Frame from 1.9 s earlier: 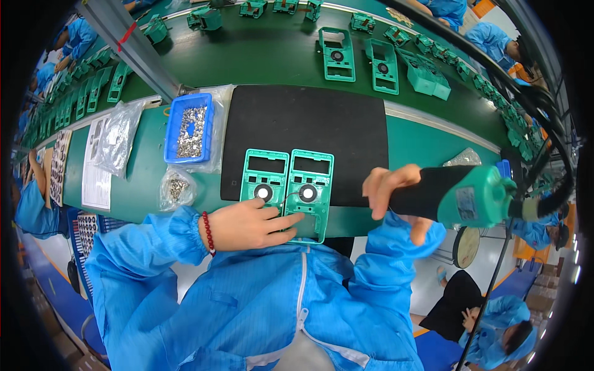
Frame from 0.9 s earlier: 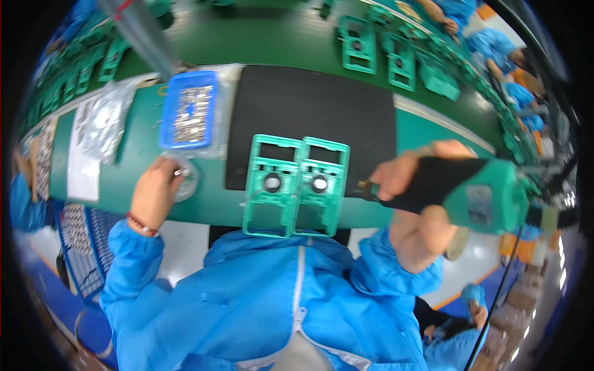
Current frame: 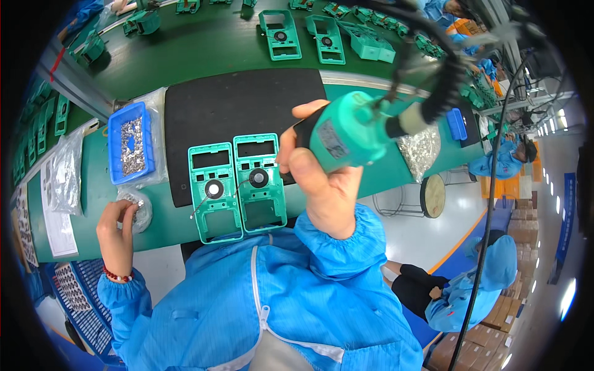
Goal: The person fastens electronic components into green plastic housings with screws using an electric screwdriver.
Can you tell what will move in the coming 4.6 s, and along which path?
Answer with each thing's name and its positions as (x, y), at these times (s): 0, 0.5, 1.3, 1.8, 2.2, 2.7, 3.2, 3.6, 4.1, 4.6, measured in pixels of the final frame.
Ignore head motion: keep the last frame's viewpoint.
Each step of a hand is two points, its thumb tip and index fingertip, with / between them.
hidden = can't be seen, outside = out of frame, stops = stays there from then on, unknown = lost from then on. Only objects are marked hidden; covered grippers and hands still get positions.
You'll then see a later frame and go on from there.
green and black electric screwdriver: (342, 133) (311, 163) (270, 278) (271, 292) (274, 279) (310, 248) (347, 247) (333, 249) (271, 279) (282, 304)
left hand: (132, 211)/(128, 205) (127, 210)/(126, 205) (214, 243)/(212, 233) (273, 252)/(272, 235) (291, 252)/(295, 238) (273, 250)/(276, 239) (285, 240)/(278, 233) (282, 239)/(273, 230) (275, 240)/(267, 230) (271, 255)/(263, 243)
right hand: (290, 156)/(302, 105) (272, 192)/(287, 155) (248, 331)/(245, 281) (255, 332)/(267, 299) (255, 320)/(266, 272) (268, 281)/(275, 231) (348, 298)/(291, 203) (322, 290)/(301, 208) (295, 310)/(247, 238) (346, 361)/(237, 268)

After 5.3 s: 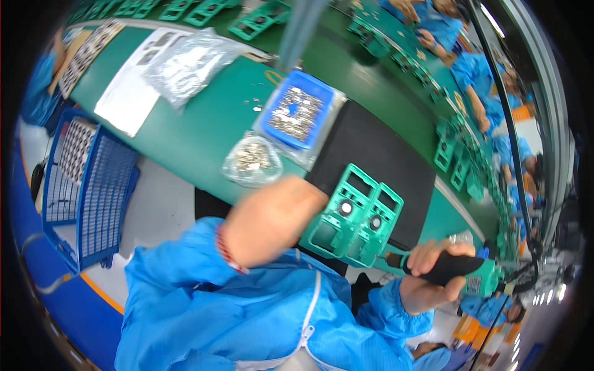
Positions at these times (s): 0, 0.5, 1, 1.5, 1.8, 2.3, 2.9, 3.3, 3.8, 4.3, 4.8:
green and black electric screwdriver: (455, 270) (462, 253) (451, 230) (447, 225) (446, 222) (440, 218) (458, 253) (455, 261) (455, 271) (459, 264) (457, 262)
left hand: (307, 211)/(315, 202) (249, 160)/(250, 154) (249, 155)/(250, 153) (295, 198)/(302, 191) (347, 261)/(351, 254) (347, 257)/(353, 249) (364, 245)/(369, 235) (368, 251)/(370, 239) (355, 265)/(364, 256) (346, 270)/(359, 263) (339, 243)/(348, 236)
right hand: (467, 287)/(455, 246) (457, 257)/(447, 232) (444, 228)/(435, 208) (442, 224)/(433, 204) (439, 220)/(429, 203) (430, 211)/(422, 201) (452, 272)/(441, 237) (450, 282)/(440, 245) (448, 291)/(443, 254) (451, 276)/(451, 243) (454, 275)/(445, 239)

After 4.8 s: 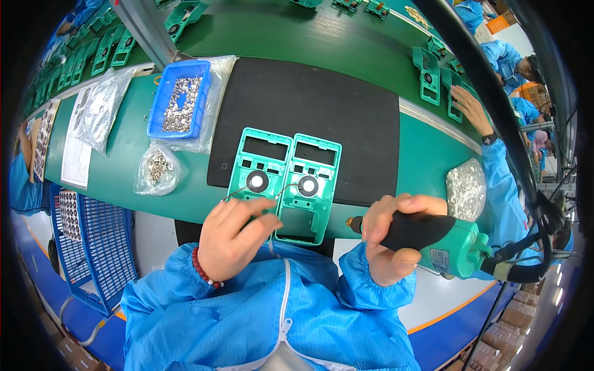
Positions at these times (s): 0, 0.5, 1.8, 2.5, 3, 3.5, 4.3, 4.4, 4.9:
green and black electric screwdriver: (432, 239) (431, 231) (422, 219) (425, 216) (420, 212) (419, 222) (425, 225) (424, 225) (430, 239)
left hand: (268, 229)/(271, 220) (276, 205)/(277, 200) (277, 220)/(280, 214) (284, 236)/(296, 224) (287, 230)/(296, 218) (289, 234)/(299, 224) (287, 239)/(286, 235) (286, 239)/(293, 230) (298, 236)/(308, 226)
right hand: (418, 270)/(409, 198) (408, 252)/(400, 193) (394, 241)/(405, 182) (410, 231)/(406, 181) (409, 227)/(405, 176) (408, 236)/(406, 183) (412, 261)/(406, 184) (429, 276)/(403, 182) (477, 271)/(400, 202)

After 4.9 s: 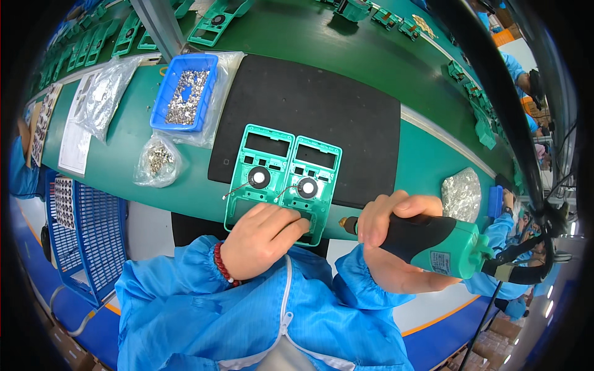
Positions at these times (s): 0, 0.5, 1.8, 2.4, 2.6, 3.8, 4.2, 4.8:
green and black electric screwdriver: (427, 242) (427, 244) (395, 254) (404, 259) (396, 255) (369, 240) (406, 272) (404, 266)
left hand: (295, 235)/(306, 225) (291, 240)/(305, 226) (312, 236)/(308, 236) (323, 242)/(316, 233) (318, 241)/(313, 230) (300, 234)/(306, 224) (318, 244)/(320, 236) (317, 247)/(321, 239)
right hand: (471, 275)/(399, 205) (463, 282)/(399, 208) (433, 287)/(348, 213) (423, 300)/(369, 219) (406, 301)/(366, 219) (327, 254)/(333, 214) (379, 303)/(368, 230) (359, 293)/(352, 231)

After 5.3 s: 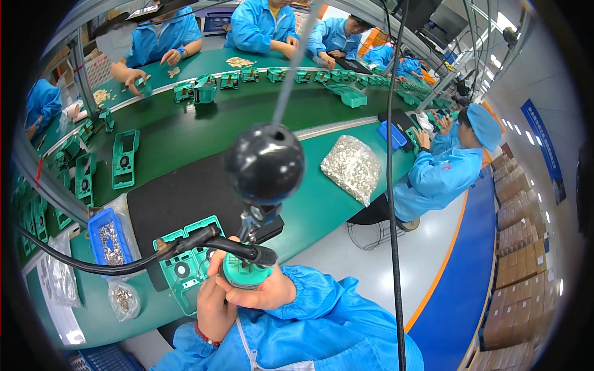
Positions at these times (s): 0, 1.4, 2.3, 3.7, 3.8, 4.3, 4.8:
green and black electric screwdriver: (246, 270) (268, 250) (225, 185) (216, 196) (223, 195) (182, 189) (164, 182)
left hand: (237, 292)/(234, 285) (246, 292)/(241, 277) (209, 264)/(198, 245) (213, 260)/(205, 255) (214, 260)/(203, 247) (197, 292)/(179, 281) (176, 308)/(163, 312)
right hand: (225, 296)/(211, 263) (236, 300)/(226, 251) (173, 347)/outside (173, 260)/(162, 178) (178, 256)/(161, 184) (177, 229)/(170, 163) (172, 221)/(167, 163)

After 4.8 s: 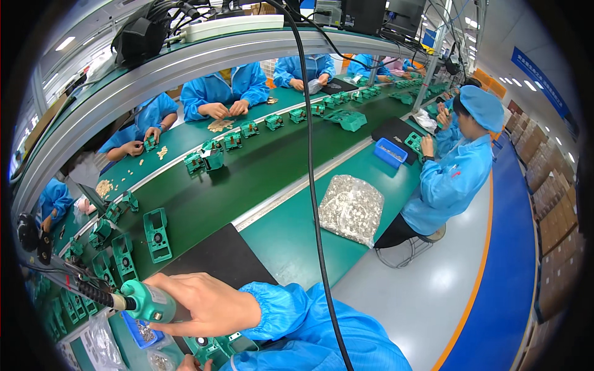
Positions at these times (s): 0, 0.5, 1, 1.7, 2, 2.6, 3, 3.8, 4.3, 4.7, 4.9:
green and black electric screwdriver: (150, 303) (164, 286) (197, 244) (193, 239) (188, 249) (179, 266) (179, 265) (223, 226) (202, 253) (198, 274) (201, 258)
green plastic housing with speaker: (201, 343) (201, 343) (201, 343) (201, 343) (201, 343) (184, 337) (183, 323) (175, 344) (164, 352) (154, 356) (141, 366)
green plastic housing with speaker: (232, 343) (232, 343) (232, 343) (232, 343) (224, 328) (211, 326) (214, 317) (189, 330) (173, 340) (162, 344) (147, 356)
left hand: (208, 365)/(196, 369) (203, 368)/outside (204, 357)/(203, 366) (206, 357)/(202, 368) (241, 352)/(229, 361) (211, 352)/(209, 362) (210, 337)/(207, 346) (205, 352)/(205, 360) (191, 360)/(193, 368) (182, 365)/outside outside
right hand: (162, 329)/(149, 287) (175, 314)/(157, 266) (193, 286)/(179, 249) (185, 285)/(170, 249) unknown

